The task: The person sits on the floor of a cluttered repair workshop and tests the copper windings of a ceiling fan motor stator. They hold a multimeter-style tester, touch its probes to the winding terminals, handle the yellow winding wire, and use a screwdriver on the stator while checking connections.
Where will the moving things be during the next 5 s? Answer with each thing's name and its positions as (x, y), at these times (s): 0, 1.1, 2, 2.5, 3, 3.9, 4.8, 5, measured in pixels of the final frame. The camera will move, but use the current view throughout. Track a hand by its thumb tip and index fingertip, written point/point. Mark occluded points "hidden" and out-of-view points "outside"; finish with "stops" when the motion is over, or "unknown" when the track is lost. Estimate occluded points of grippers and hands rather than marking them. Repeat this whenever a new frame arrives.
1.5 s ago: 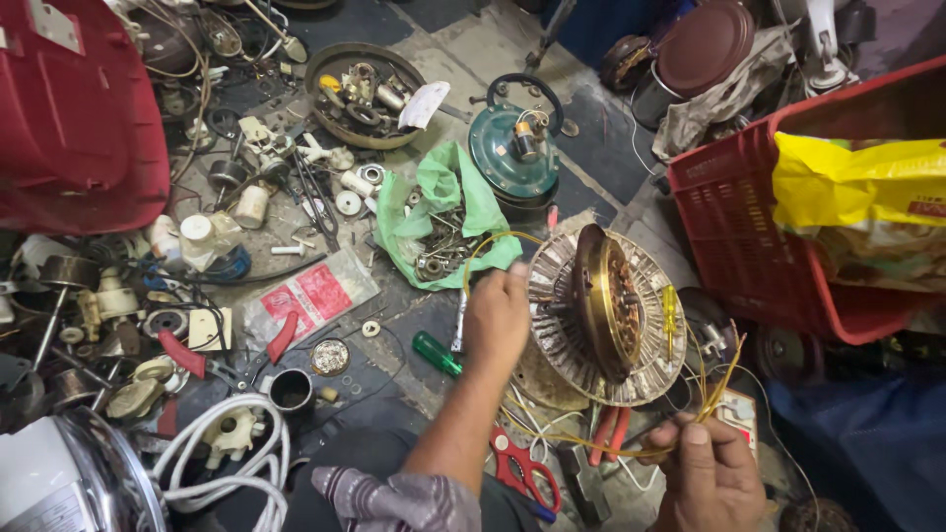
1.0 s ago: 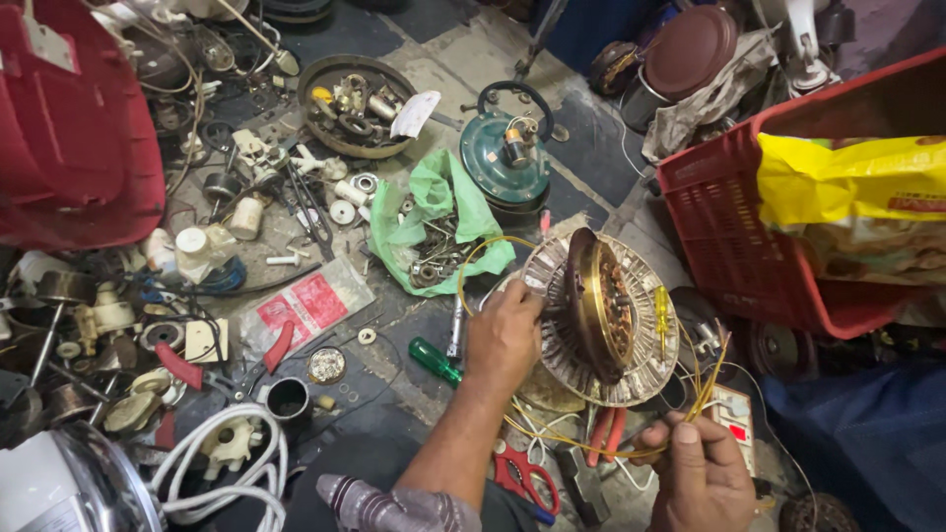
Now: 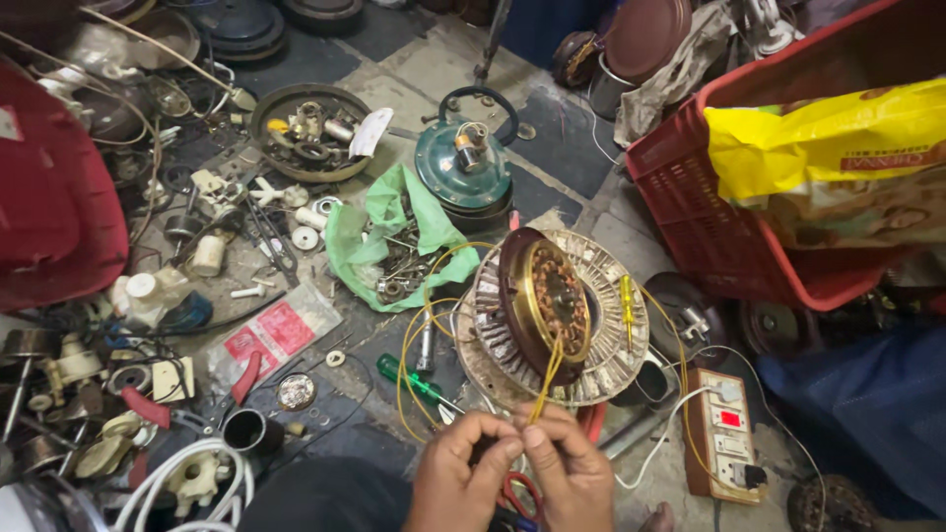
yellow test probe lead: (537, 409) (589, 377) (616, 368) (612, 370) (612, 371) (605, 370) (598, 377) (594, 379)
looped yellow winding wire: (436, 318) (436, 318) (453, 340) (455, 346) (457, 349) stops
left hand: (517, 443)/(512, 447) (418, 341)/(409, 338) (459, 350)/(448, 353) (458, 360)/(449, 358) (454, 367)/(444, 369) (452, 370)/(438, 371) stops
right hand: (532, 436)/(522, 430) (608, 402)/(597, 379) (632, 391)/(626, 370) (626, 393)/(622, 372) (623, 395)/(618, 375) (617, 393)/(608, 371) (613, 399)/(606, 378) (609, 400)/(601, 379)

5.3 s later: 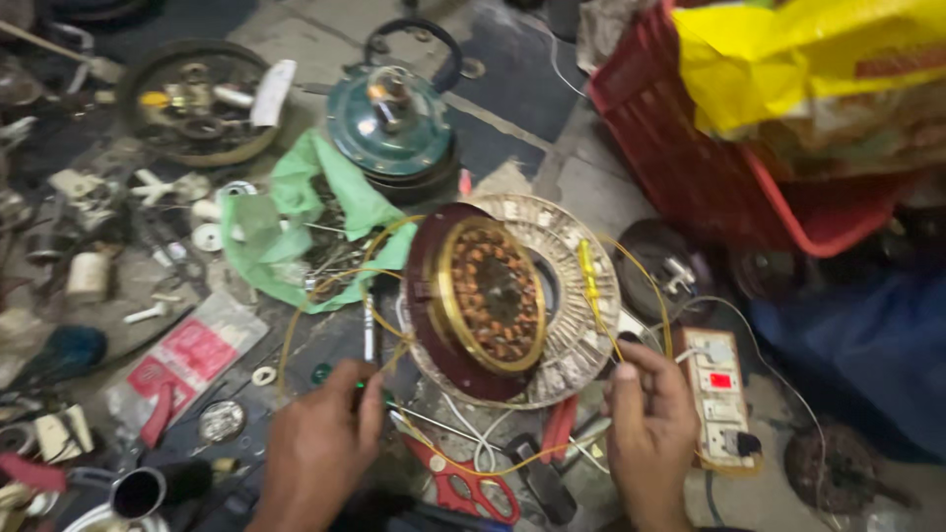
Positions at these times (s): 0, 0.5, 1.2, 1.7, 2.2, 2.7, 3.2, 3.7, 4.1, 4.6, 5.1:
yellow test probe lead: (618, 352) (573, 364) (565, 367) (564, 367) (568, 364) (561, 347) (557, 343) (558, 341) (564, 345) (570, 358) (568, 362)
looped yellow winding wire: (390, 364) (357, 375) stops
left hand: (380, 382)/(370, 376) (347, 389)/(338, 379) stops
right hand: (618, 371)/(617, 349) (582, 381)/(575, 358) (574, 387)/(564, 369) (574, 388)/(564, 368) (577, 386)/(569, 363) (566, 367)/(563, 342) (562, 360)/(561, 338) (564, 359)/(565, 334) (570, 365)/(568, 342) (579, 374)/(572, 355) (578, 380)/(567, 362)

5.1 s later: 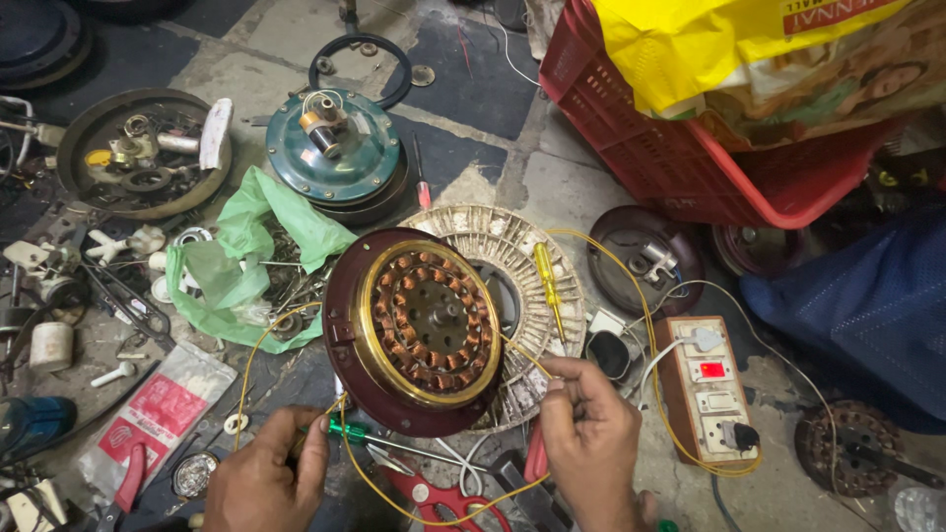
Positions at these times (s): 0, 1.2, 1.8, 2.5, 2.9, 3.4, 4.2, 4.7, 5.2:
yellow test probe lead: (542, 368) (556, 370) (581, 339) (626, 322) (636, 342) (598, 384) (664, 362) (672, 343) (677, 348)
looped yellow winding wire: (334, 406) (348, 400) (369, 373) (404, 339) (379, 331) (256, 355) (338, 255) (345, 253) (339, 259)
left hand: (326, 424)/(314, 420) (336, 421)/(327, 411) (367, 391)/(356, 393) (414, 356)/(408, 339) (388, 352)/(381, 349) (256, 392)/(247, 386) (346, 287)/(354, 276) (378, 279)/(384, 272) (375, 282)/(384, 272)
right hand: (555, 386)/(542, 368) (564, 383)/(557, 365) (588, 349)/(582, 332) (628, 346)/(631, 308) (642, 366)/(641, 329) (600, 409)/(599, 373) (662, 395)/(670, 360) (674, 361)/(683, 324) (684, 370)/(689, 334)

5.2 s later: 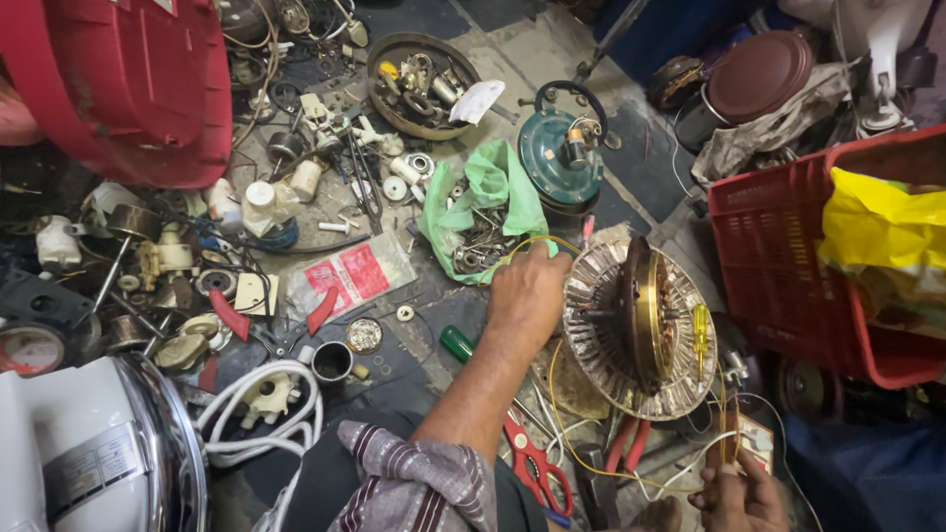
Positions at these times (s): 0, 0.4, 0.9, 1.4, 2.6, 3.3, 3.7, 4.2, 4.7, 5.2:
yellow test probe lead: (727, 443) (725, 443) (727, 433) (673, 406) (658, 408) (684, 398) (724, 417) (717, 419) (658, 398) (647, 392)
looped yellow winding wire: (535, 242) (537, 243) (537, 241) (523, 257) (532, 277) (527, 263) (507, 329) (527, 333) (507, 340) (497, 343)
left hand: (554, 273)/(561, 270) (554, 278)/(561, 274) (548, 280)/(557, 274) (527, 290)/(531, 282) (527, 286)/(529, 281) (519, 272)/(520, 269) (494, 333)/(492, 327) (506, 348)/(511, 332) (490, 345)/(485, 339) (477, 351)/(473, 344)
right hand: (730, 462)/(739, 438) (727, 458)/(738, 436) (736, 449)/(743, 436) (677, 418)/(678, 405) (662, 423)/(658, 409) (685, 416)/(685, 401) (726, 438)/(727, 423) (717, 437)/(721, 424) (665, 417)/(673, 400) (653, 414)/(664, 394)

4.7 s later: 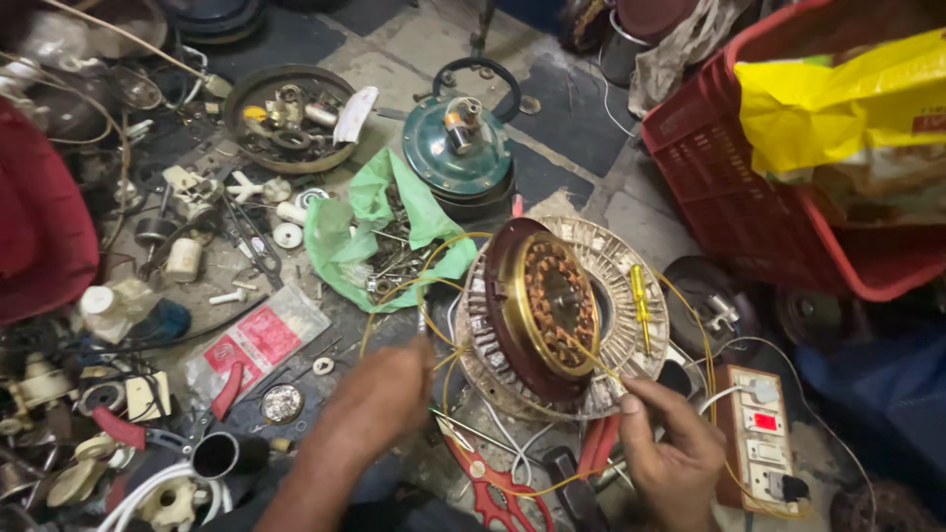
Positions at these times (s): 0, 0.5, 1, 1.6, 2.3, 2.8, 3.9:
yellow test probe lead: (616, 380) (597, 379) (592, 383) (584, 401) (567, 416) (560, 418) (623, 361)
looped yellow winding wire: (443, 359) (434, 365) (432, 366) (410, 377) (410, 377) (411, 378) (455, 347)
left hand: (423, 370)/(420, 364) (411, 380)/(409, 373) (409, 384)/(408, 375) (401, 391)/(394, 381) (391, 395)/(390, 385) (398, 395)/(391, 390) (433, 368)/(436, 347)
right hand: (628, 399)/(633, 377) (608, 402)/(614, 376) (603, 405)/(609, 380) (596, 426)/(602, 397) (580, 438)/(585, 414) (578, 439)/(579, 416) (632, 384)/(637, 360)

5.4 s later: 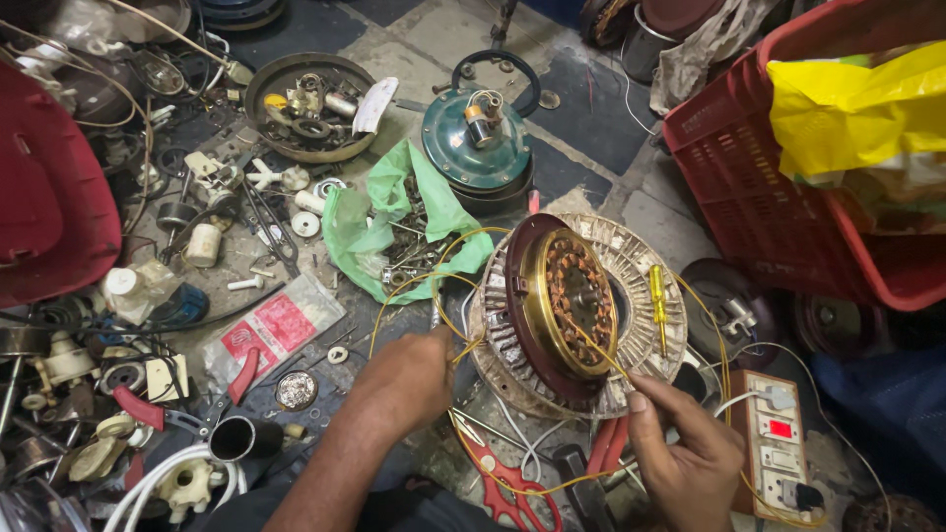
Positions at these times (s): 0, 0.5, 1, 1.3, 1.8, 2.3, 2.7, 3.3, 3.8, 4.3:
looped yellow winding wire: (460, 355) (462, 355) (462, 356) (470, 349) (462, 337) (483, 345) (483, 347) stops
left hand: (437, 371)/(437, 356) (438, 371)/(439, 358) (441, 369)/(442, 357) (449, 370)/(452, 352) (444, 363)/(443, 343) (461, 376)/(459, 349) (462, 378)/(457, 353) (465, 375)/(460, 361) stops

